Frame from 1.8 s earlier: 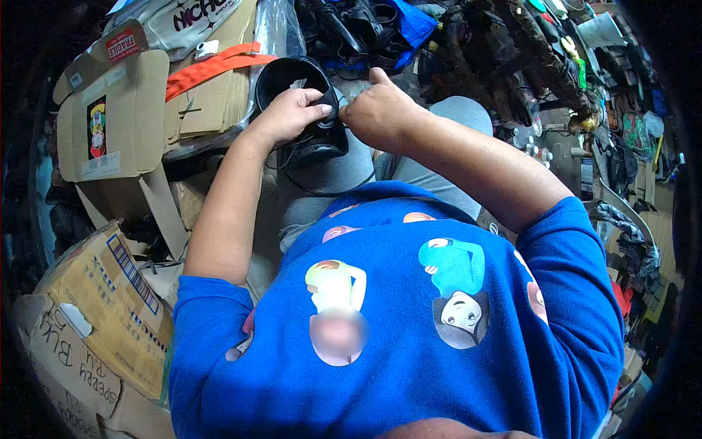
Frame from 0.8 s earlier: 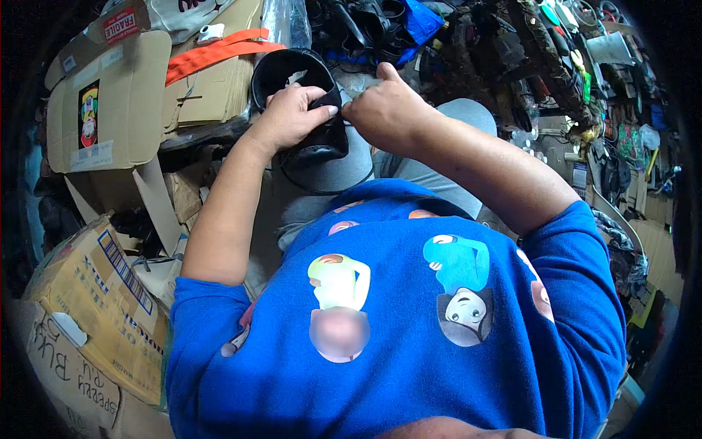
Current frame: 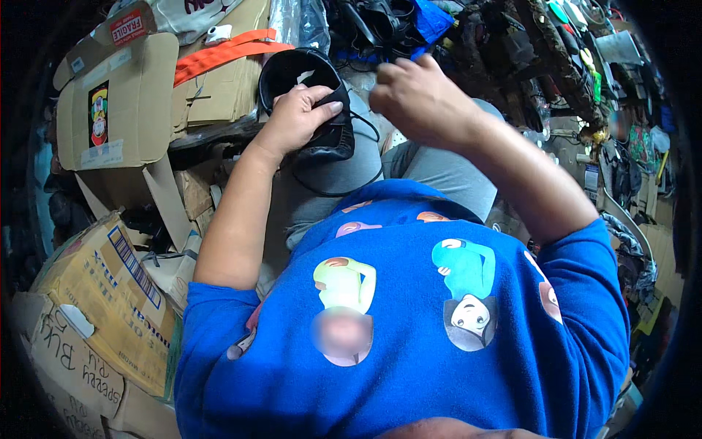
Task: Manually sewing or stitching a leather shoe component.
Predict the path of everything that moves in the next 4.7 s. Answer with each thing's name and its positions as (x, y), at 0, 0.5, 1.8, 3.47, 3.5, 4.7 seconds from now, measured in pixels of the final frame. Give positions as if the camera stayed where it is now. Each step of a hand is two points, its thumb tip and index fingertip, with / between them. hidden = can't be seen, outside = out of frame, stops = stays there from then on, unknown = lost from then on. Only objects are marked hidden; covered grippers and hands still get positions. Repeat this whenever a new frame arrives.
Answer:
left hand: (339, 107)/(337, 101) (333, 100)/(334, 99) (321, 83)/(330, 96) (333, 124)/(332, 95) (335, 124)/(335, 95) (335, 116)/(327, 117)
right hand: (384, 110)/(380, 107) (374, 126)/(366, 120) (407, 117)/(393, 97) (363, 117)/(369, 110) (359, 114)/(368, 107) (329, 92)/(336, 77)

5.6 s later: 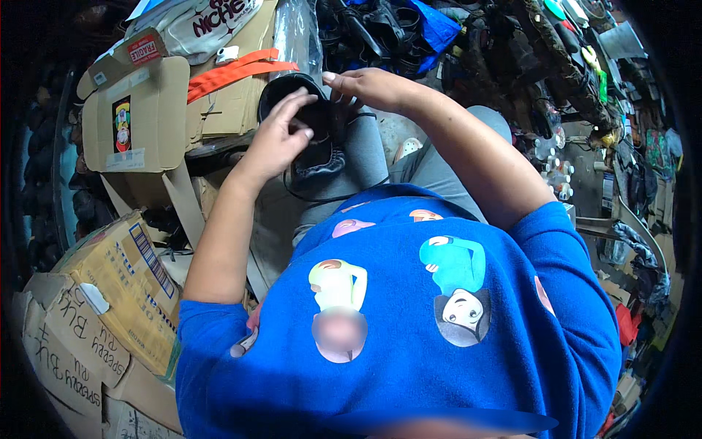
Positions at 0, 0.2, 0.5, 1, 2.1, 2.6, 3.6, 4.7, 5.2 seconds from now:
black leather shoe upper with laces: (309, 125) (313, 125) (314, 128) (314, 142) (312, 143) (307, 151) (314, 152) (320, 152) (319, 154)
left hand: (312, 133)/(315, 104) (317, 136)/(318, 116) (323, 159)/(324, 148) (332, 150)/(332, 147) (328, 155)/(335, 146) (322, 168)/(323, 165) (327, 168)/(327, 162) (327, 179)/(327, 174) (333, 175)/(334, 165)
right hand: (318, 78)/(331, 100) (313, 102)/(337, 106) (338, 115)/(348, 115) (344, 98)/(345, 109) (352, 151)/(352, 148) (355, 170)/(354, 162) (356, 162)/(357, 153) (360, 163)/(358, 163) (348, 154)/(352, 157)

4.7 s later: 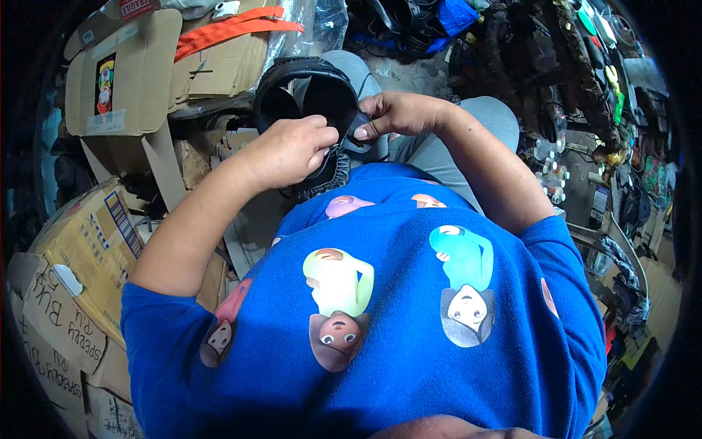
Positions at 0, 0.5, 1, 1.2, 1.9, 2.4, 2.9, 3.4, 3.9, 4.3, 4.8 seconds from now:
black leather shoe upper with laces: (315, 123) (314, 125) (319, 121) (317, 125) (320, 124) (321, 123) (318, 122) (299, 126) (298, 126) (296, 120) (305, 115)
left hand: (320, 153)/(321, 147) (327, 148)/(329, 137) (311, 154)/(315, 148) (312, 149)/(320, 141) (315, 139)/(330, 133) (312, 143)/(332, 138) (324, 139)/(333, 135) (315, 129)/(317, 124) (321, 133)/(319, 135) (312, 111)/(317, 111) (318, 107)/(323, 107)
right hand: (357, 139)/(355, 138) (346, 128)/(349, 131) (355, 136)/(358, 136) (354, 135)/(354, 135) (353, 135)/(355, 137) (350, 135)/(362, 137) (341, 102)/(355, 125) (361, 149)/(355, 145) (356, 183)/(340, 174) (356, 133)/(349, 123) (355, 180)/(340, 169)

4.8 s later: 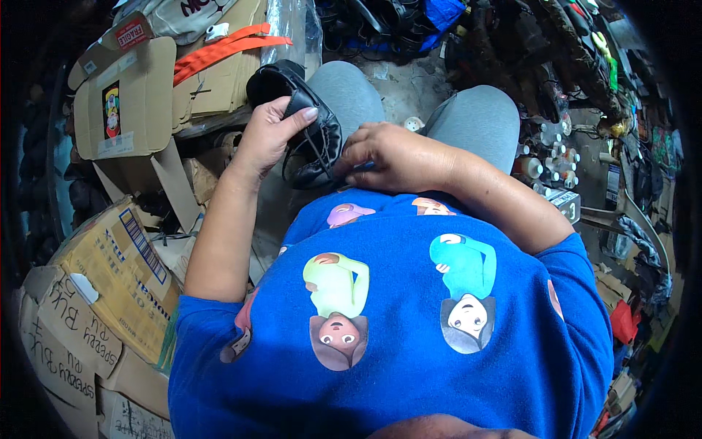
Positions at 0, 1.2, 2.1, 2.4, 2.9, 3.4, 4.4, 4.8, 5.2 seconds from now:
black leather shoe upper with laces: (301, 123) (314, 113) (312, 106) (303, 105) (303, 108) (301, 109) (321, 107) (322, 108) (306, 105)
sewing needle with dark thread: hidden hidden (389, 47) (380, 66) (367, 93) (339, 117) hidden hidden (332, 114)
left hand: (312, 113)/(317, 113) (340, 108)/(331, 111) (329, 119)/(330, 115) (324, 117)/(326, 115) (324, 124)/(325, 120) (313, 126)/(322, 120) (342, 109)/(349, 100) (342, 109)/(349, 99) (323, 105)/(323, 83)
right hand: (353, 180)/(338, 171) (381, 119)/(383, 114) (403, 37)/(390, 45) (501, 30)/(499, 43) (388, 95)/(379, 85) (356, 116)/(349, 108) (369, 108)/(361, 108) (369, 108)/(366, 107) (349, 115)/(347, 105)

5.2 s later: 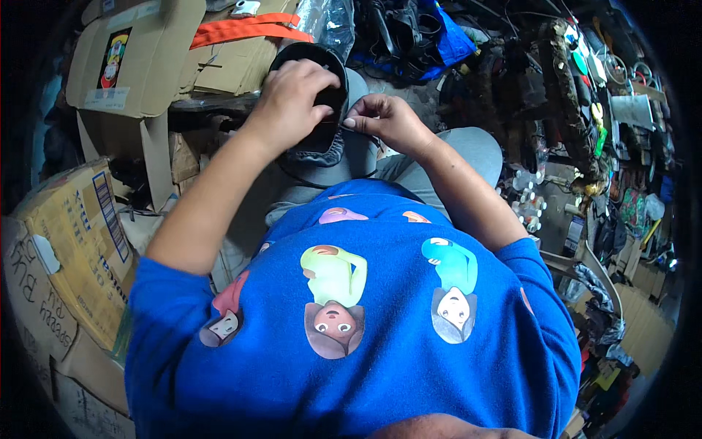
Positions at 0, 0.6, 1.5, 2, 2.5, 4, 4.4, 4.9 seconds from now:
sewing needle with dark thread: (333, 123) (293, 137) (318, 122) (333, 114) (340, 112) hidden (342, 129) (371, 138)
left hand: (329, 112)/(336, 91) (278, 140)/(281, 134) (75, 98)/(89, 115) (314, 116)/(318, 107) (327, 117)/(329, 107) (342, 108)/(316, 94) (323, 124)/(314, 107) (315, 124)/(315, 115)
right hand: (350, 128)/(350, 117) (316, 144)/(308, 90) (331, 135)/(319, 86) (351, 129)/(348, 91) (357, 126)/(351, 87) (357, 123)/(347, 108) (347, 132)/(353, 138) (376, 141)/(382, 137)

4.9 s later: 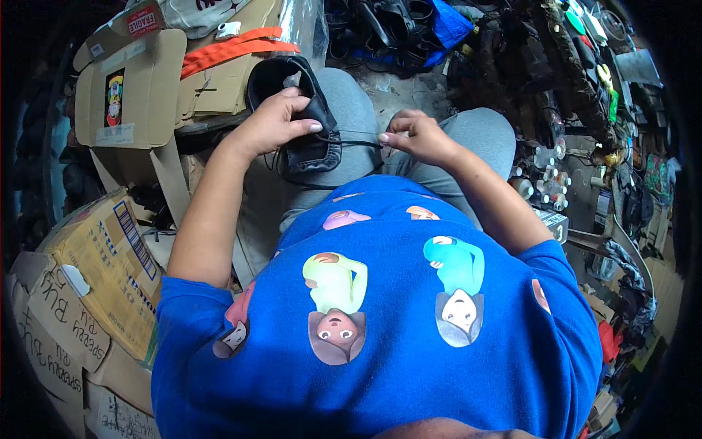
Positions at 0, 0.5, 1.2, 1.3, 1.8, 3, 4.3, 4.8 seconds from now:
black leather shoe upper with laces: (299, 114) (300, 115) (303, 112) (301, 112) (304, 116) (317, 117) (309, 113) (307, 114)
sewing needle with dark thread: (375, 134) (371, 120) (364, 99) (444, 60) (382, 93) hidden hidden (267, 139)
left hand: (316, 129)/(315, 120) (320, 131)/(322, 121) (324, 126)/(324, 121) (321, 127)/(322, 122) (320, 130)/(319, 121) (336, 128)/(339, 111) (328, 133)/(324, 117) (249, 151)/(249, 145)
right hand: (380, 137)/(387, 131) (339, 129)/(342, 119) (372, 95)/(370, 93) (450, 62)/(439, 69) (395, 103)/(386, 91) (368, 128)/(362, 124) (350, 142)/(336, 88) (335, 149)/(307, 100)

